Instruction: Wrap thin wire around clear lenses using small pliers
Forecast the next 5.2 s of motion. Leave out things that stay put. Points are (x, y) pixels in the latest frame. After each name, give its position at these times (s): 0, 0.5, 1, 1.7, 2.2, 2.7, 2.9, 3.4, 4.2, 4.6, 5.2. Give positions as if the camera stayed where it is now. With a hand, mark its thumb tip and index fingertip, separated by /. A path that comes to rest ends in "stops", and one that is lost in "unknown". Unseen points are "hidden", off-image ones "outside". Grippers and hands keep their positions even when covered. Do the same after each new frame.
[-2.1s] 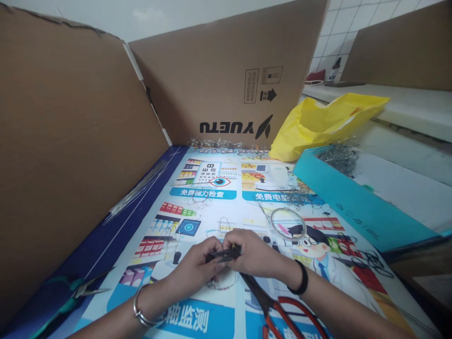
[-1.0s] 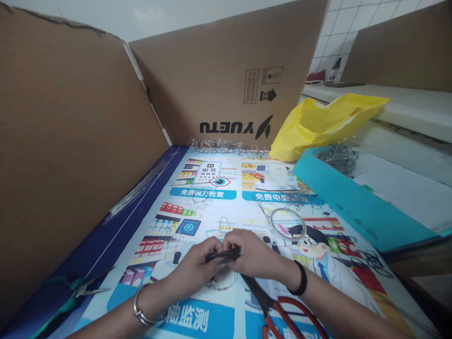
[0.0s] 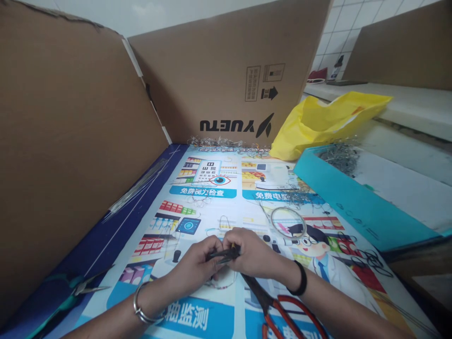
small dark needle-nose pliers: (229, 252) (228, 253) (229, 253) (230, 251) (249, 216) (249, 210) (239, 224) (236, 237) (236, 239) stops
clear lens with thin wire: (222, 273) (222, 274) (223, 273) (223, 273) (224, 252) (223, 246) (222, 245) (222, 245) (217, 250) stops
left hand: (227, 258)/(222, 260) (226, 258)/(222, 260) (227, 258)/(222, 260) (226, 255)/(220, 258) (223, 245)/(216, 250) (220, 238)/(214, 243) (219, 237)/(213, 243) (219, 237)/(213, 243) (208, 227)/(216, 239) (217, 237)/(212, 245) (218, 238)/(211, 246)
right hand: (231, 262)/(232, 257) (230, 262)/(232, 257) (231, 261)/(233, 257) (228, 261)/(231, 256) (236, 218)/(236, 227) (239, 211)/(240, 220) (230, 230)/(242, 239) (232, 247)/(242, 242) (235, 245)/(248, 245) (234, 247)/(248, 249) (232, 250)/(247, 253)

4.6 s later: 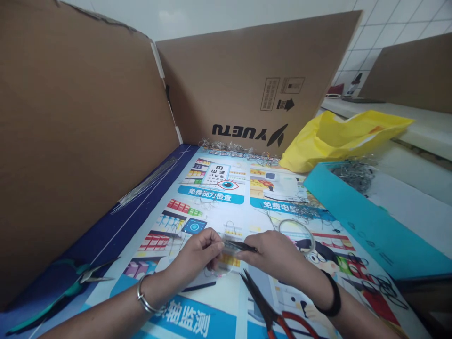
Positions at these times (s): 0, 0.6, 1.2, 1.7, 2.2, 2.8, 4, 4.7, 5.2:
small dark needle-nose pliers: (243, 247) (242, 250) (241, 249) (240, 251) (238, 250) (241, 241) (249, 204) (249, 208) (245, 216)
clear lens with thin wire: (225, 254) (226, 256) (226, 259) (226, 257) (224, 256) (224, 250) (228, 217) (227, 217) (224, 226)
left hand: (224, 242)/(218, 249) (226, 243)/(218, 250) (226, 245)/(218, 252) (225, 242)/(219, 249) (221, 239)/(216, 245) (220, 236)/(214, 243) (224, 202)/(225, 207) (218, 201)/(221, 206) (222, 207)/(225, 211)
right hand: (241, 254)/(254, 258) (238, 257)/(253, 263) (237, 258)/(256, 266) (238, 261)/(256, 272) (236, 260)/(253, 273) (233, 246)/(247, 254) (239, 208)/(240, 214) (242, 211)/(246, 219) (232, 221)/(235, 227)

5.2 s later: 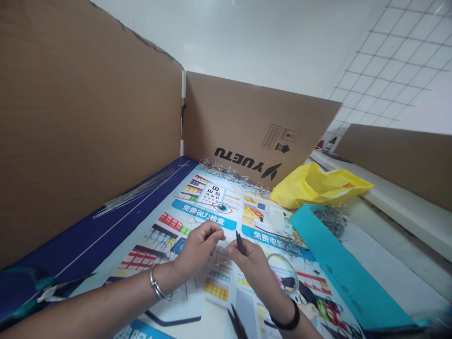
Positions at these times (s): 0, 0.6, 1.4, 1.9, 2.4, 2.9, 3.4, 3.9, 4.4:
small dark needle-nose pliers: (241, 245) (239, 245) (238, 251) (236, 253) (235, 253) (238, 253) (236, 255) (234, 255) (240, 249)
clear lens with thin wire: (220, 252) (220, 254) (222, 250) (221, 251) (220, 251) (222, 254) (216, 258) (215, 259) (204, 227)
left hand: (222, 231)/(223, 236) (221, 232)/(222, 239) (222, 234)/(224, 240) (222, 236)/(224, 242) (224, 236)/(225, 243) (224, 237)/(226, 243) (224, 238)/(223, 240) (225, 234)/(221, 240) (208, 209)/(206, 215)
right hand: (228, 247)/(230, 254) (227, 250)/(229, 258) (240, 252)/(242, 258) (239, 255)/(241, 261) (233, 254)/(241, 265) (231, 256)/(241, 267) (229, 257)/(237, 269) (225, 255)/(237, 269) (236, 257)/(241, 261)

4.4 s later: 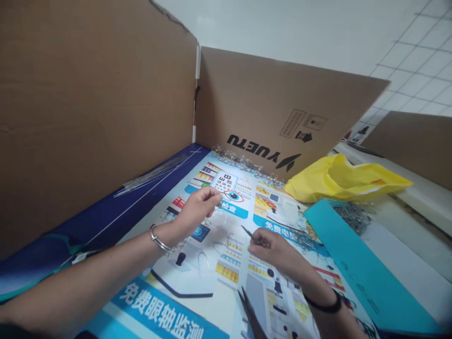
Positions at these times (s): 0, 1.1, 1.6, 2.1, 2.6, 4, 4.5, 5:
small dark needle-nose pliers: (253, 237) (248, 244) (243, 245) (255, 229) (256, 231) (260, 246) (254, 248) (257, 246)
clear lens with thin wire: (218, 213) (212, 210) (210, 205) (224, 220) (238, 236) (243, 246) stops
left hand: (222, 196)/(220, 202) (217, 193)/(217, 198) (217, 187)/(215, 196) (229, 206)/(227, 213) (241, 222)/(240, 230) (250, 229)/(245, 239) (246, 239)/(241, 244) (246, 235)/(241, 240)
right hand: (248, 245)/(254, 249) (247, 248)/(257, 251) (241, 249)/(250, 254) (252, 233)/(262, 242) (255, 236)/(264, 243) (256, 248)/(268, 263) (252, 255)/(264, 270) (255, 254)/(265, 269)

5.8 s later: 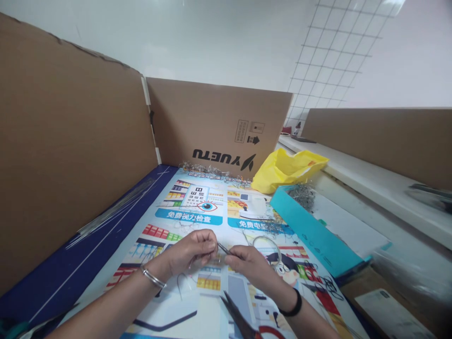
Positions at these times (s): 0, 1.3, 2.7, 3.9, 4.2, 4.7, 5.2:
small dark needle-nose pliers: (225, 250) (231, 248) (229, 250) (234, 243) (235, 242) (238, 240) (231, 249)
left hand: (216, 244)/(213, 250) (217, 234)/(211, 242) (217, 234)/(211, 241) (220, 238)/(215, 248) (220, 240)/(215, 248) (217, 239)/(214, 246) (219, 243)/(214, 251)
right hand: (226, 257)/(238, 268) (229, 253)/(235, 255) (230, 254)/(238, 256) (233, 247)/(238, 250) (233, 246)/(239, 251) (235, 244)/(239, 249) (230, 253)/(234, 252)

